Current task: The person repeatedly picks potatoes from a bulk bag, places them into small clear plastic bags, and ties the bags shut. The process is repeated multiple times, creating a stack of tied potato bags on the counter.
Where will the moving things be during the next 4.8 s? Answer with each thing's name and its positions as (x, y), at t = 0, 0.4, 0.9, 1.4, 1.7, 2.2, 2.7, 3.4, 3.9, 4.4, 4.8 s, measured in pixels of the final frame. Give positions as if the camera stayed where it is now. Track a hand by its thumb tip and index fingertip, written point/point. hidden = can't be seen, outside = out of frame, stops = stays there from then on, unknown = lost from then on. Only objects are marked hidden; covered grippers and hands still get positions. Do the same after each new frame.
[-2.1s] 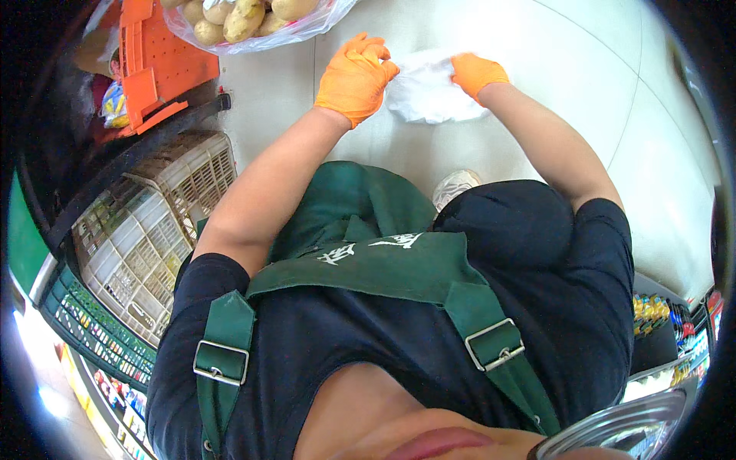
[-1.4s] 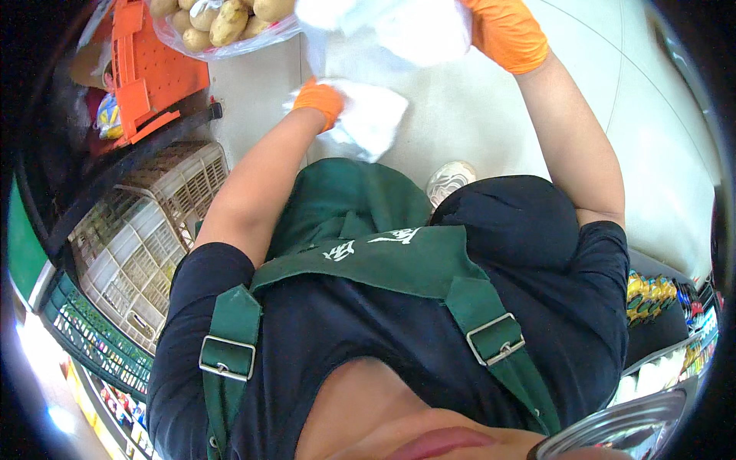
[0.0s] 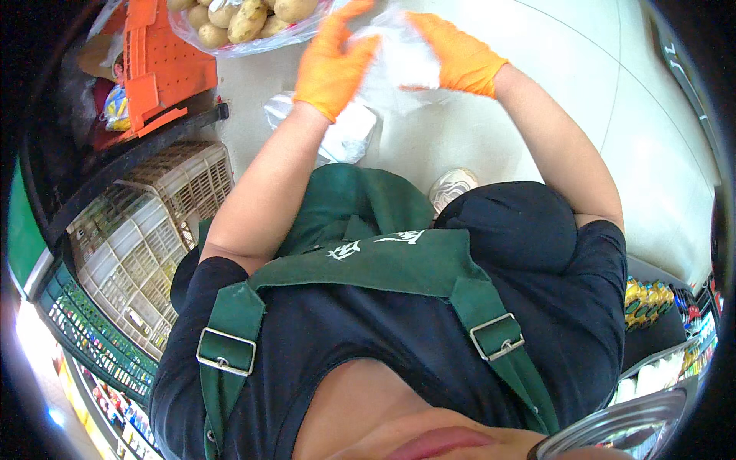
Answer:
small clear plastic bag: (397, 60) (387, 57) (378, 94) (395, 106) (401, 121) (378, 71) (353, 85) (362, 83) (363, 65) (368, 78) (363, 77)
round pale potato: hidden (300, 1) (290, 4) (252, 56) (321, 52) (354, 94) (353, 82) (353, 82) hidden hidden hidden
blemished yellow potato: (246, 21) (246, 21) (277, 27) (321, 40) (377, 69) (359, 72) (341, 75) stops
round tan potato: hidden hidden hidden hidden hidden hidden hidden (275, 4) (374, 80) (369, 72) (369, 72)
left hand: (377, 40)/(372, 17) (318, 86)/(334, 71) (321, 4)/outside (200, 79)/(302, 8) (270, 57)/(371, 35) (360, 109)/(338, 80) outside (272, 12)/outside (386, 78)/(379, 56) outside outside
right hand: (424, 66)/(413, 28) (459, 31)/(453, 25) (418, 78)/(422, 69) (425, 70)/(425, 64) (422, 68)/(417, 69) (436, 56)/(433, 46) (392, 56)/(398, 76) (405, 46)/(402, 65) (391, 54)/(367, 67) (380, 63)/(361, 77) (379, 64)/(360, 76)

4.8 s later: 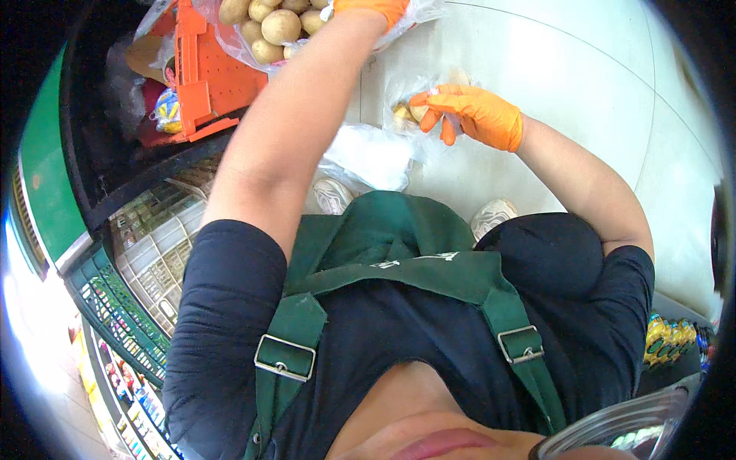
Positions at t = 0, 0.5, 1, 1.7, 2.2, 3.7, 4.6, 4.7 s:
small clear plastic bag: (414, 107) (432, 111) (423, 94) (418, 99) (431, 95) (431, 89) (453, 98) (454, 102)
pale potato: hidden hidden hidden hidden (415, 104) (426, 86) hidden hidden
left hand: (396, 6)/outside (377, 115)/(362, 67) (415, 128)/(408, 105) (331, 12)/outside (423, 135)/(432, 117) (357, 121)/(358, 107) (428, 108)/(435, 100) (433, 117)/(440, 109)
right hand: (430, 96)/(411, 105) (462, 81)/(437, 63) (468, 90)/(440, 66) (461, 96)/(438, 79) (465, 94)/(444, 80) (480, 78)/(462, 69) (472, 82)/(475, 85) (471, 68)/(472, 74)

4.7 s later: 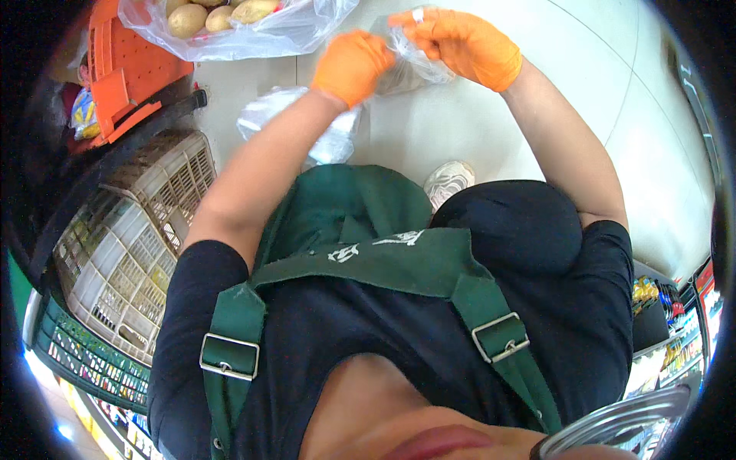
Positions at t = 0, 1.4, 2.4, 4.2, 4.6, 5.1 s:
stack of plastic bags: (305, 124) (305, 124) (279, 117) (209, 103) stops
small clear plastic bag: (408, 60) (423, 34) hidden (340, 40) stops
small clear plastic bag: hidden hidden hidden (315, 88) (292, 83) (272, 108)
left hand: (382, 76)/(391, 67) (308, 105)/(327, 76) (290, 78)/(295, 70) (287, 83)/(304, 73) (284, 79)/(280, 73) (265, 66)/(267, 59)
right hand: (434, 22)/(433, 30) outside (302, 119)/(308, 102) (347, 89)/(357, 103) (306, 78)/(319, 85) (336, 114)/(370, 75)

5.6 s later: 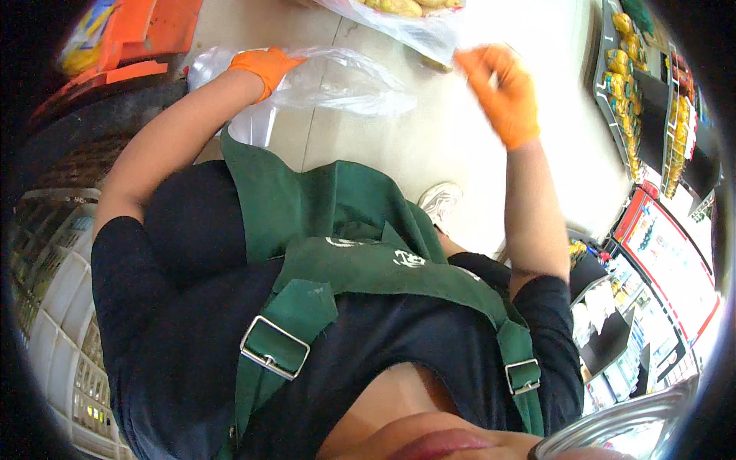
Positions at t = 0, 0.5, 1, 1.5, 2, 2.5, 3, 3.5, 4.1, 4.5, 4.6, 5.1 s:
small clear plastic bag: (345, 83) (356, 82) (365, 77) (348, 92) (347, 97) (342, 99) (352, 79) (360, 84) (363, 76) (371, 81) (374, 79) (358, 79)
oval yellow potato: hidden hidden (345, 74) (326, 75) (326, 75) (326, 75) (326, 75) (326, 75) (326, 75) hidden hidden hidden
large yellow potato: hidden hidden hidden hidden hidden (422, 7) (350, 74) (350, 74) (350, 74) (350, 74) (350, 74) hidden
oval yellow potato: hidden hidden hidden hidden hidden (463, 9) (392, 82) (391, 72) (391, 72) (391, 72) (391, 72) hidden
oblong tan potato: hidden hidden hidden hidden hidden hidden hidden hidden hidden (436, 3) (472, 11) (369, 93)
left hand: (282, 75)/(289, 60) (298, 83)/(316, 73) (315, 78)/(346, 44) (308, 88)/(338, 58) (322, 78)/(344, 54) (313, 71)/(342, 55) (292, 69)/(332, 38) (301, 76)/(341, 51) (307, 74)/(344, 52) (315, 87)/(327, 68) (313, 81)/(333, 59) (309, 75)/(343, 39)
right hand: (449, 67)/(453, 57) (387, 19)/outside (350, 85)/(365, 74) outside outside (408, 30)/(404, 3) (379, 117)/(390, 98) (386, 19)/outside (373, 11)/outside outside outside (359, 61)/(360, 54)

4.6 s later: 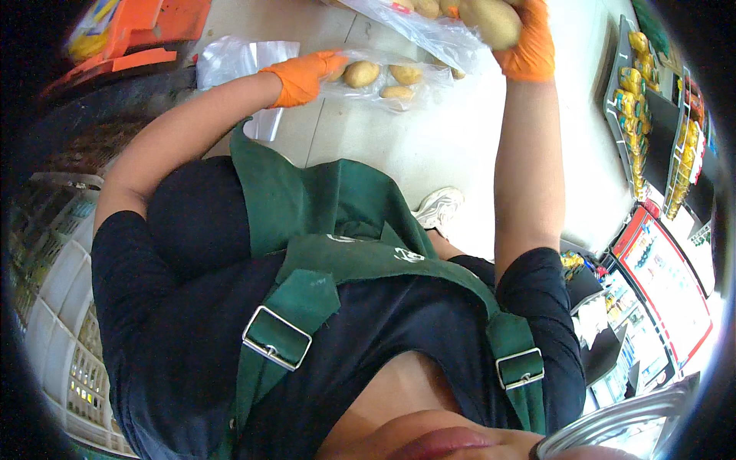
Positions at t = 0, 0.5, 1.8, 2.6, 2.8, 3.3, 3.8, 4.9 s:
stack of plastic bags: (245, 69) (245, 69) (245, 69) (245, 69) (245, 69) (245, 69) (245, 69) (309, 110)
small clear plastic bag: (385, 80) (371, 81) (374, 99) (416, 76) (418, 90) (385, 96) (397, 84) (483, 118)
oblong tan potato: (491, 21) (380, 94) hidden hidden hidden hidden hidden hidden
left hand: (323, 78)/(346, 57) (320, 72)/(357, 37) (335, 68)/(358, 45) (370, 63)/(405, 51) (374, 94)/(418, 92) (317, 91)/(320, 91) (367, 110)/(393, 89) (279, 93)/(275, 74)
right hand: outside (372, 61)/(373, 53) (406, 64)/(389, 52) (391, 82)/(402, 54) (383, 100)/(388, 53) (420, 91)/(403, 81) (377, 109)/(369, 107) (442, 109)/(449, 97)

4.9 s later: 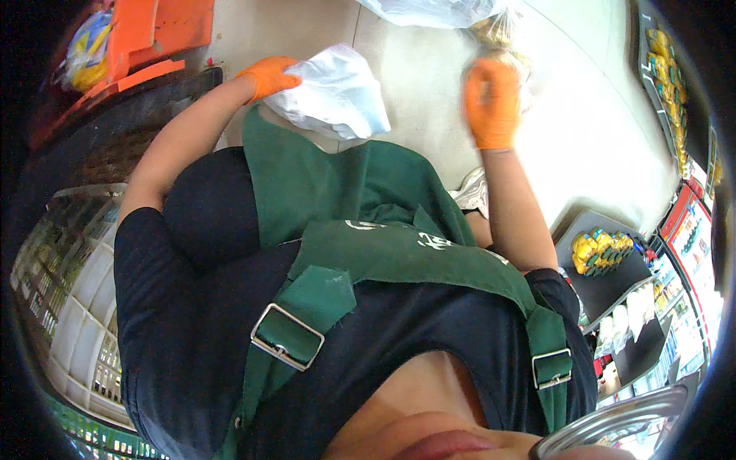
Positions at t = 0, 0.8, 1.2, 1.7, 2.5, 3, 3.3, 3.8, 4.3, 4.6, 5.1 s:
stack of plastic bags: (331, 94) (356, 101) (325, 90) (303, 97) stops
small clear plastic bag: hidden (375, 102) (417, 82) (422, 71) (376, 71) (394, 80) (405, 90) (405, 65) (390, 57) (412, 68) (404, 65)
plump yellow potato: hidden hidden hidden hidden hidden hidden hidden hidden (391, 62) (377, 68) (377, 68)
left hand: (300, 82)/(294, 64) (361, 80)/(376, 35) (297, 93)/(303, 78) (378, 69)/(385, 66) (343, 30)/(345, 28) (307, 69)/(337, 50) (304, 93)/(349, 74) (322, 68)/(347, 46) (342, 58)/(363, 27) (341, 65)/(365, 41) (335, 67)/(360, 43)
right hand: (468, 78)/(472, 65) (369, 78)/(370, 81) (474, 55)/(458, 41) (474, 65)/(457, 51) (413, 101)/(432, 87) (439, 84)/(445, 82) outside outside (382, 76)/(396, 57) outside outside

